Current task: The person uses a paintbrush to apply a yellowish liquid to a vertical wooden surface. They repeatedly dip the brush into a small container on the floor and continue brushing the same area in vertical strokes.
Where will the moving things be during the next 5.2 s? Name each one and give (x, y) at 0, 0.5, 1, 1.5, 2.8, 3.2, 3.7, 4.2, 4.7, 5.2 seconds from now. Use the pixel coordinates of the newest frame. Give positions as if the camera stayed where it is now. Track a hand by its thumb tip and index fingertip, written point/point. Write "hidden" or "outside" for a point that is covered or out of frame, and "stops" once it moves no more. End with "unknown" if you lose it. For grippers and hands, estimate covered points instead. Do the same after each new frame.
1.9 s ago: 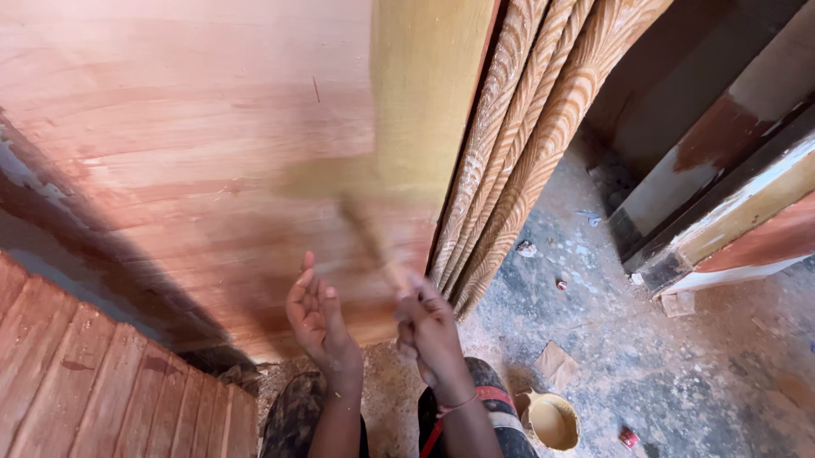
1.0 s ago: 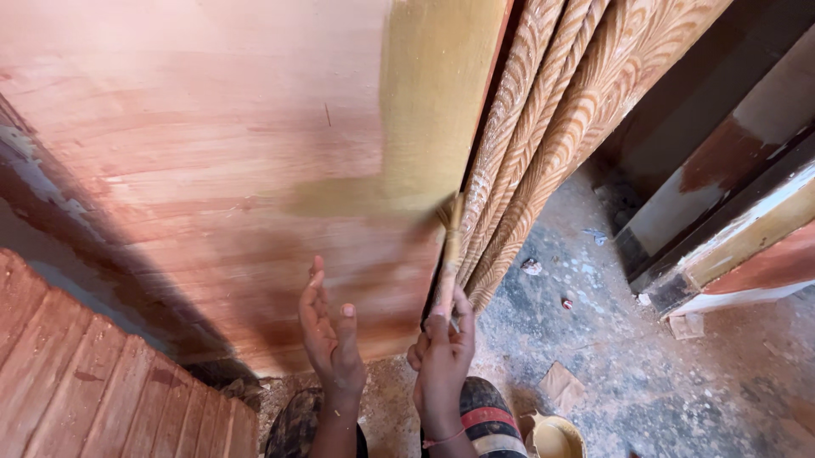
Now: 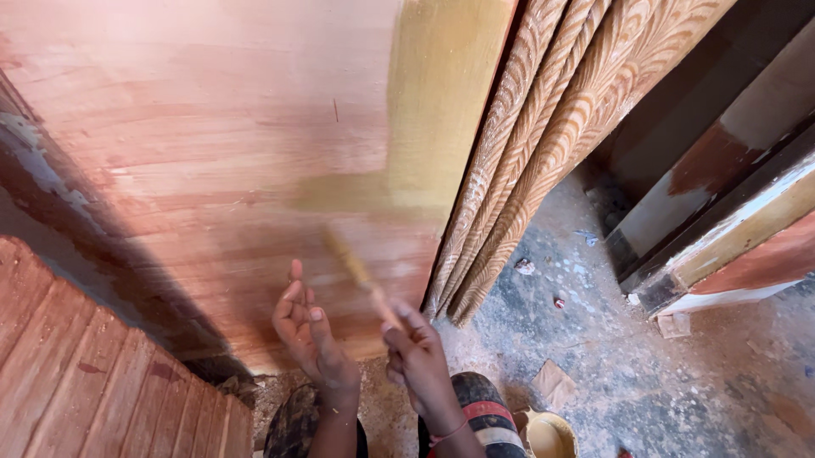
wooden-handled paintbrush: (364, 280) (398, 275) (474, 260) (484, 270) (428, 172) (412, 277) (443, 182) (430, 206) (400, 250) (392, 151)
left hand: (317, 309)/(295, 284) (333, 306)/(314, 285) (322, 309)/(307, 290) (283, 313)/(267, 300) (314, 308)/(297, 289) (268, 266)/(320, 232) (328, 194)/(341, 176) (333, 276)/(304, 223) (324, 293)/(297, 243) (338, 280)/(299, 226)
right hand: (386, 329)/(385, 304) (399, 324)/(405, 298) (448, 309)/(477, 288) (454, 312)/(477, 295) (453, 245)/(437, 251) (427, 304)/(417, 304) (454, 232)/(444, 233) (444, 242)/(432, 244) (409, 284)/(398, 284) (412, 221)/(389, 220)

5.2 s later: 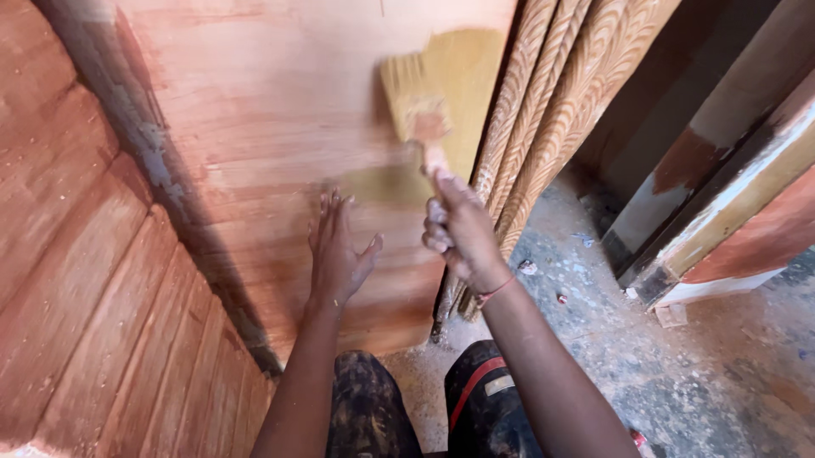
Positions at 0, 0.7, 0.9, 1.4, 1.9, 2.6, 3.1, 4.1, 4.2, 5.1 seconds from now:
wooden-handled paintbrush: (427, 129) (414, 192) (416, 173) (456, 212) (408, 227) (372, 243) (372, 237) (423, 208) (384, 216) (463, 216)
left hand: (379, 239)/(349, 197) (376, 246)/(343, 203) (376, 247)/(343, 203) (376, 255)/(346, 212) (375, 250)/(347, 211) (367, 245)/(349, 214) (358, 242)/(340, 214) (352, 240)/(326, 208) (349, 239)/(324, 208) (344, 242)/(319, 213)
right hand: (442, 179)/(424, 180) (422, 220)/(406, 221) (428, 218)/(413, 215) (435, 246)/(439, 238) (424, 264)/(422, 242) (393, 270)/(389, 251) (394, 271)/(394, 246) (424, 249)/(429, 228) (401, 254)/(403, 230) (434, 256)/(451, 242)

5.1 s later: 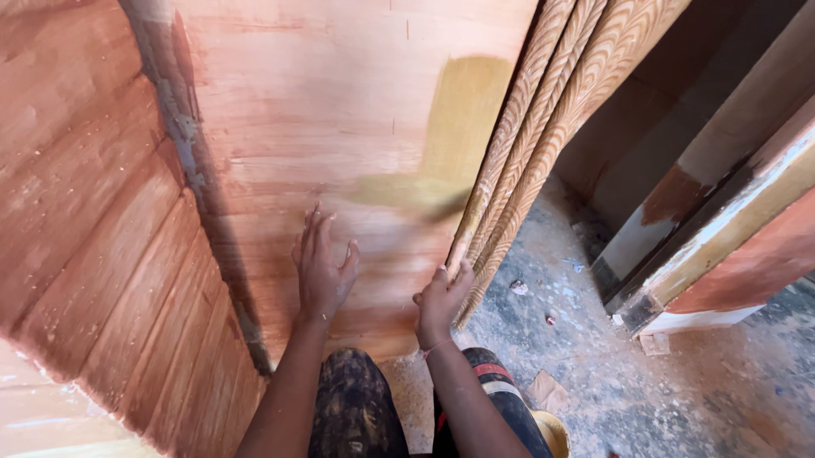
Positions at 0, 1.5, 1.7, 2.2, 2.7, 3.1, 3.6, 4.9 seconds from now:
wooden-handled paintbrush: (465, 229) (435, 225) (439, 227) (462, 226) (463, 236) (426, 224) (386, 227) (472, 230)
left hand: (353, 243)/(331, 214) (363, 246)/(346, 229) (364, 249)/(346, 229) (367, 250)/(334, 218) (366, 251)/(313, 220) (368, 250)/(318, 219) (361, 246)/(314, 216) (365, 249)/(323, 219)
right hand: (435, 264)/(452, 253) (426, 262)/(441, 246) (433, 259)/(447, 244) (440, 257)/(452, 246) (437, 263)/(450, 252) (421, 263)/(433, 249) (404, 268)/(406, 250) (450, 262)/(461, 254)

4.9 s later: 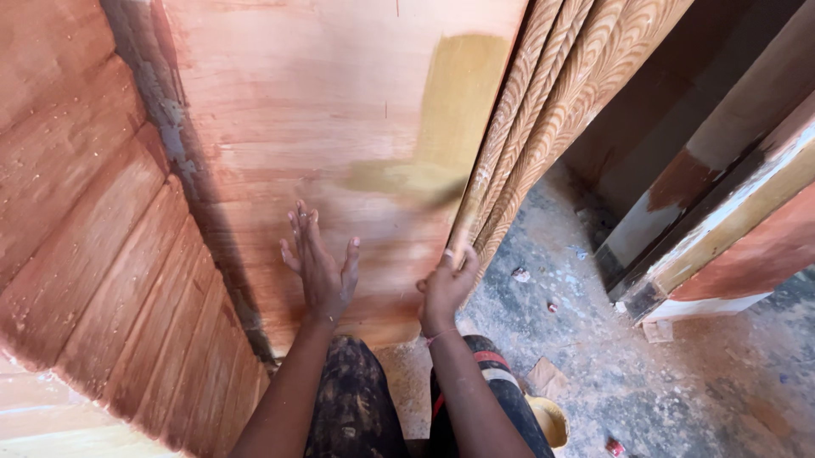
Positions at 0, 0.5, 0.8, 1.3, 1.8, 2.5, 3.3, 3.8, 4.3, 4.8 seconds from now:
wooden-handled paintbrush: (465, 218) (429, 213) (372, 217) (353, 223) (334, 224) (384, 216) (359, 222) (392, 215) (468, 218) (406, 216)
left hand: (356, 239)/(312, 210) (352, 238)/(309, 212) (356, 241)/(314, 213) (349, 238)/(313, 212) (333, 242)/(299, 214) (331, 241)/(291, 215) (333, 241)/(296, 215) (338, 241)/(302, 218) (346, 242)/(309, 218) (358, 250)/(324, 225)
right hand: (443, 250)/(455, 243) (418, 250)/(430, 238) (383, 252)/(387, 238) (374, 260)/(375, 241) (355, 257)/(356, 239) (376, 257)/(388, 245) (367, 259)/(374, 243) (385, 251)/(398, 237) (448, 256)/(457, 247) (418, 255)/(418, 240)

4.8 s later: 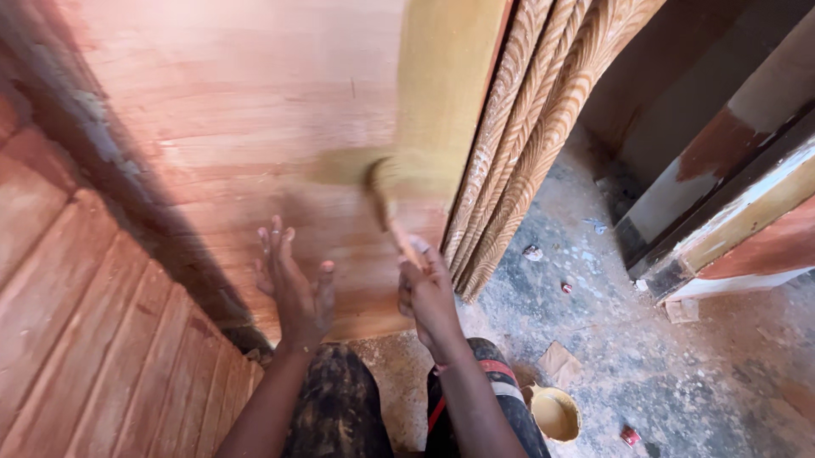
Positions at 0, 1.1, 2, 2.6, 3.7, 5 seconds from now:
wooden-handled paintbrush: (388, 215) (448, 213) (343, 242) (397, 145) (396, 213) (394, 187)
left hand: (330, 260)/(291, 230) (348, 267)/(314, 233) (314, 251)/(273, 223) (319, 253)/(276, 225) (367, 218)/(335, 180) (385, 228)/(350, 183)
right hand: (404, 262)/(404, 243) (444, 269)/(453, 247) (376, 274)/(374, 251) (418, 223)/(422, 187) (427, 227)/(416, 218) (423, 237)/(418, 208)

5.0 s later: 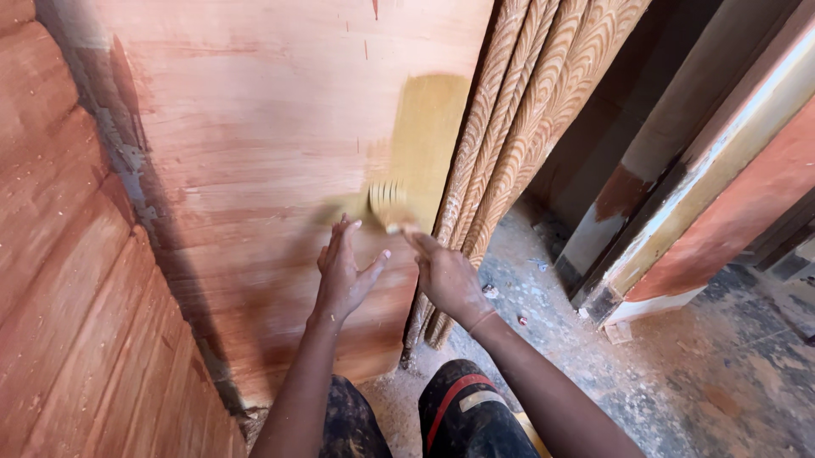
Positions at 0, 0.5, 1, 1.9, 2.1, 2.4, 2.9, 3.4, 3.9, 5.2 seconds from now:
wooden-handled paintbrush: (397, 220) (418, 168) (405, 230) (420, 159) (396, 252) (409, 182) (396, 259) (389, 239) (418, 170) (408, 193)
left hand: (388, 256)/(356, 220) (388, 260)/(357, 223) (387, 264)/(352, 220) (374, 261)/(335, 215) (375, 261)/(335, 215) (375, 265)/(334, 220) (374, 271)/(334, 224) (374, 272)/(335, 225) (373, 278)/(339, 231) (373, 280)/(336, 233)
right hand: (423, 258)/(417, 237) (428, 230)/(433, 196) (429, 257)/(417, 240) (431, 226)/(429, 193) (415, 269)/(407, 261) (424, 236)/(419, 208) (419, 271)/(412, 270) (409, 269)/(395, 246) (428, 229)/(432, 196) (431, 233)/(425, 211)

